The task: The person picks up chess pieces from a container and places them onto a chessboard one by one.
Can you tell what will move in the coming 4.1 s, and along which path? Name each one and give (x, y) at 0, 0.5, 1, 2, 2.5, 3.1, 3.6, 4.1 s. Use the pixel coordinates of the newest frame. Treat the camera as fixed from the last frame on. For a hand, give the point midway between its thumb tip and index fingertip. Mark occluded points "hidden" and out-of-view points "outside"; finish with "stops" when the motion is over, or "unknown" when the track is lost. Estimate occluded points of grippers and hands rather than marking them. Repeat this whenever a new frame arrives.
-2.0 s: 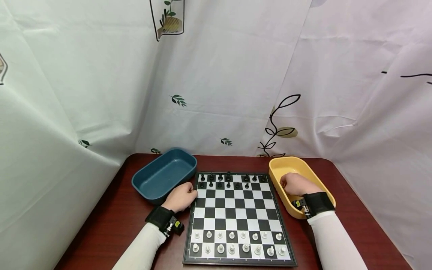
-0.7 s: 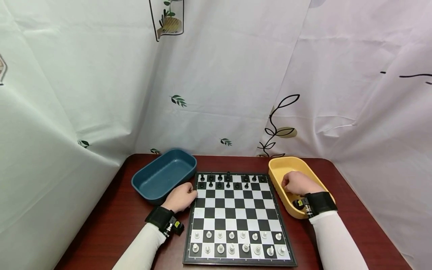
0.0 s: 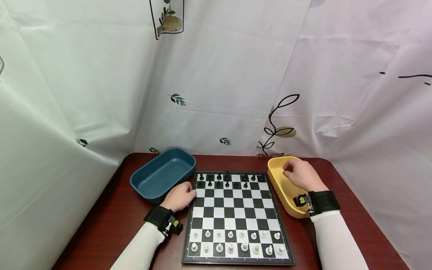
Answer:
black chess pawn: (284, 173) hidden hidden (253, 181) (254, 184) stops
right hand: (287, 173) (276, 165) (259, 166) (255, 180) (255, 184) (255, 185) (257, 183) (272, 175)

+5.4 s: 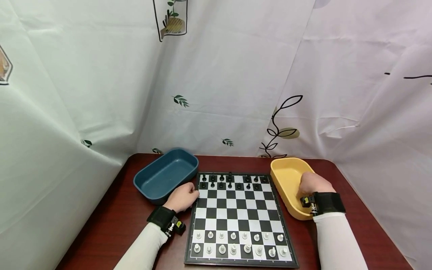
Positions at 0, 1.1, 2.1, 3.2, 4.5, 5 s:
black chess pawn: hidden hidden (292, 174) (267, 179) (265, 186) (265, 186)
right hand: (307, 197) (308, 195) (294, 173) (268, 177) (268, 184) (268, 184)

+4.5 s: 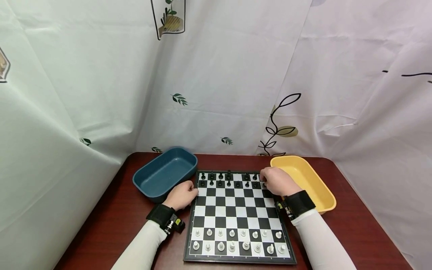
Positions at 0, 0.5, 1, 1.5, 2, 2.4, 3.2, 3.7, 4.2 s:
right hand: (266, 183) (267, 182) (273, 178) (281, 174) (290, 180) (295, 194) (306, 209) (311, 212) (312, 211)

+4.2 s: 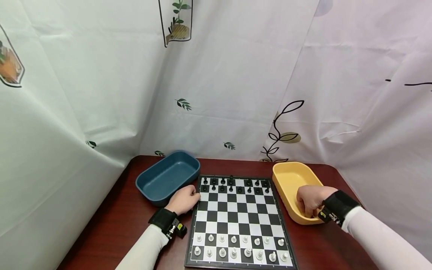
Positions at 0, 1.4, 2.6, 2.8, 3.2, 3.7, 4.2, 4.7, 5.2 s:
tall black chess piece: hidden (306, 201) (282, 172) (278, 171) (268, 171) (255, 173) (243, 176) (239, 178) (239, 178)
right hand: (314, 218) (305, 200) (285, 175) (280, 173) (270, 172) (256, 175) (244, 178) (240, 180) (240, 180)

